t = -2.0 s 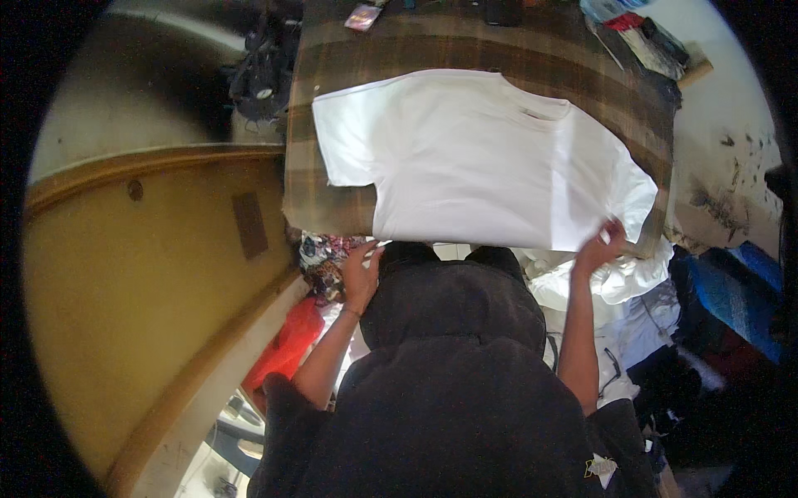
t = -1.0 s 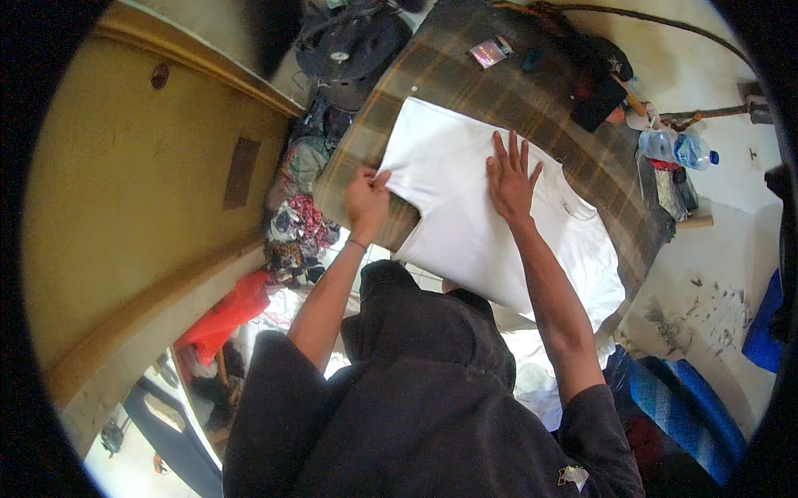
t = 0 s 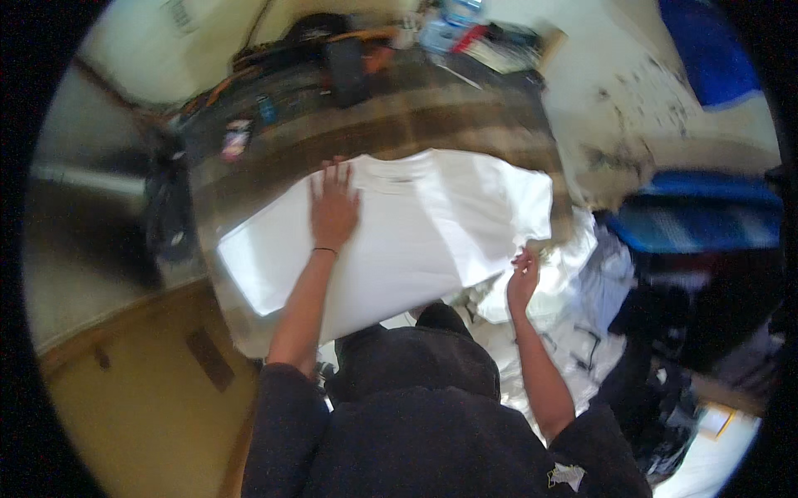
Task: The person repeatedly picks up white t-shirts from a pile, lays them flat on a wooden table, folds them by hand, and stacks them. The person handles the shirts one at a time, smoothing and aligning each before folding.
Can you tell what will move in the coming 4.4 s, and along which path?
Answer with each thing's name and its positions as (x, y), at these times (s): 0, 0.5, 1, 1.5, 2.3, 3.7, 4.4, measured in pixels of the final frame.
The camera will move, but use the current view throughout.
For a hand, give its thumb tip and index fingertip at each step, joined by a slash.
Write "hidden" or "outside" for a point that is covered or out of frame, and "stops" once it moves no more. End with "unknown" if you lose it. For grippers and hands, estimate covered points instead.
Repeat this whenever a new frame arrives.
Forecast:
white t-shirt: (393, 239) (406, 221) (378, 206) stops
white t-shirt: (549, 268) (549, 268) (531, 253) (597, 277) (560, 315) (447, 356) (620, 397)
left hand: (357, 192)/(348, 163) (405, 176)/(410, 151) (500, 275)/(514, 258) (588, 302)/(580, 283) (551, 329)/(571, 321) (464, 432)/(459, 396) (531, 462)/(543, 450)
right hand: (520, 256)/(520, 251) (537, 222)/(537, 225) (550, 271)/(564, 266) (650, 262)/(652, 251) (632, 361)/(640, 354) (502, 427)/(510, 408) (653, 439)/(667, 433)

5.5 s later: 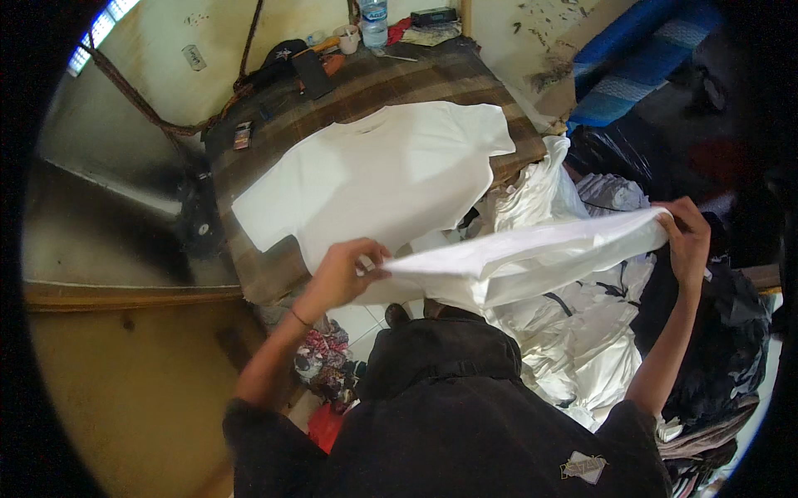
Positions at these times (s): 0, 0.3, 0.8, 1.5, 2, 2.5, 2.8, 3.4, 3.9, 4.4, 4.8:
white t-shirt: (524, 255) (521, 128) (437, 309) (382, 187) (360, 177) (341, 197) (345, 199) (345, 198) (349, 194) (343, 181) (373, 188)
left hand: (380, 269)/(376, 263) (298, 167)/(297, 155) (340, 336)/(337, 332) (277, 176)/(272, 181) (268, 212)/(258, 210) (239, 215)/(236, 222) (273, 249)/(268, 258) (275, 263)/(270, 265) (284, 264)/(277, 268) (269, 224)/(260, 215) (287, 179)/(272, 166)
right hand: (659, 216)/(661, 207) (753, 199)/(758, 191) (533, 298)/(537, 298) (445, 116)/(452, 114) (323, 156)/(315, 140) (324, 167)/(313, 150) (298, 186)/(288, 173) (297, 186)/(285, 171) (290, 221)/(274, 210) (284, 221)/(271, 208) (504, 137)/(508, 136)

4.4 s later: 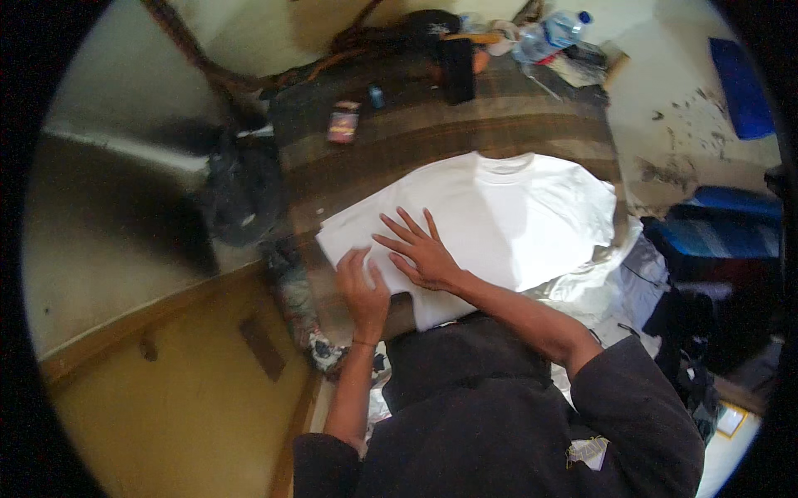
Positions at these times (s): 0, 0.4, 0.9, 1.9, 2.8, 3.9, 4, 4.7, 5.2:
white t-shirt: (480, 237) (480, 223) (541, 217) (556, 198) (527, 208) (477, 239) (479, 236) (474, 237) (501, 228)
left hand: (375, 261)/(364, 247) (395, 195)/(376, 172) (560, 193)/(563, 165) (610, 190)/(605, 182) (589, 242)/(589, 242) (420, 331)/(411, 331) (418, 332)/(412, 332) (394, 337)/(386, 335) (454, 235)/(441, 208)
right hand: (392, 257)/(375, 236) (611, 219)/(612, 216) (603, 177)/(606, 181) (603, 236)/(604, 239) (563, 273)/(564, 271) (574, 262)/(578, 263) (575, 260)/(579, 262) (595, 254)/(591, 256) (606, 240)/(606, 243)

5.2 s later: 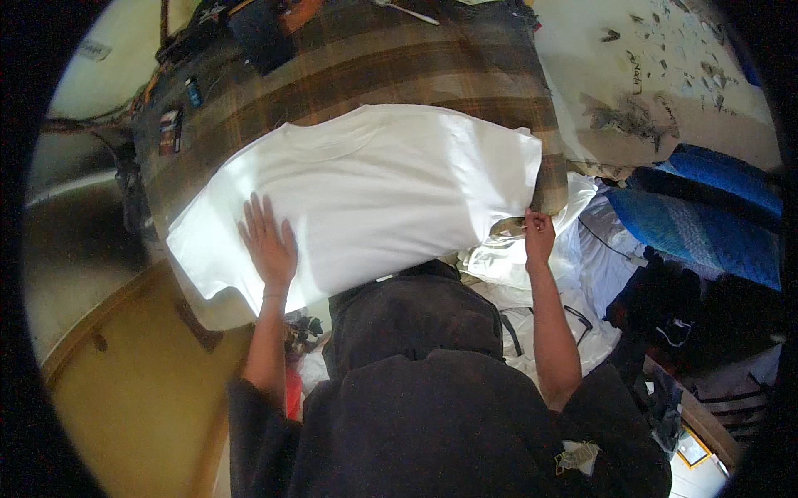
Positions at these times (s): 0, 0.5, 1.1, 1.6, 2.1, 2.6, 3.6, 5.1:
white t-shirt: (368, 199) (369, 199) (360, 201) (347, 206) (349, 180) stops
white t-shirt: hidden hidden hidden hidden (531, 235) (531, 235) (512, 235) (450, 339)
left hand: (285, 220)/(265, 194) (275, 163)/(255, 139) (282, 199)/(265, 172) (276, 167)/(260, 142) (285, 146)/(284, 131) (281, 129)/(265, 109) (533, 239)/(529, 236) (427, 394)/(422, 394)
right hand: (532, 208)/(535, 211) (554, 160)/(564, 157) (489, 241)/(494, 239) (503, 241)/(506, 237) (448, 337)/(447, 334) (514, 270)/(514, 273) (549, 233)/(544, 217) (505, 430)/(512, 437)

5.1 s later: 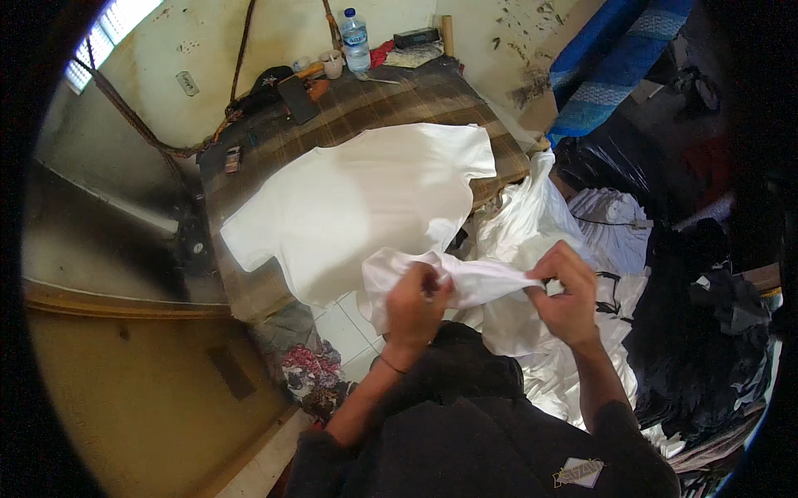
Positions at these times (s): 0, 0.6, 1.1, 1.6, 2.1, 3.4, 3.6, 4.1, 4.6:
white t-shirt: (468, 284) (440, 274) (500, 268) (648, 236) (586, 261) (585, 282) (562, 255) (543, 282) (557, 297)
left hand: (441, 278)/(434, 271) (463, 300)/(444, 265) (461, 331)/(457, 319) (542, 336)/(549, 325) (451, 336)/(448, 324) (432, 346)/(439, 329) (387, 293)/(386, 276) (433, 390)/(429, 369) (459, 407)/(460, 397)
right hand: (532, 282)/(537, 272) (493, 283)/(501, 267) (619, 217)/(624, 214) (720, 210)/(722, 199) unknown

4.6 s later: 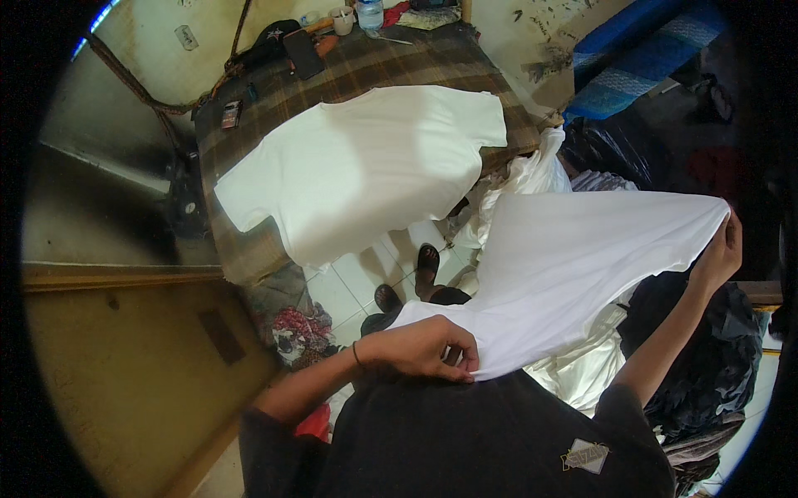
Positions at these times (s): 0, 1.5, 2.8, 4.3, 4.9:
white t-shirt: (561, 274) (378, 196) (344, 175) (378, 186) (383, 172)
left hand: (464, 381)/(465, 371) (227, 224)/(227, 221) (227, 194)/(221, 195) (324, 310)/(318, 313) (442, 124)/(438, 100)
right hand: (723, 213)/(724, 206) (533, 144)/(537, 137) (313, 144)/(302, 127) (300, 228)/(291, 220) (502, 107)/(501, 119)

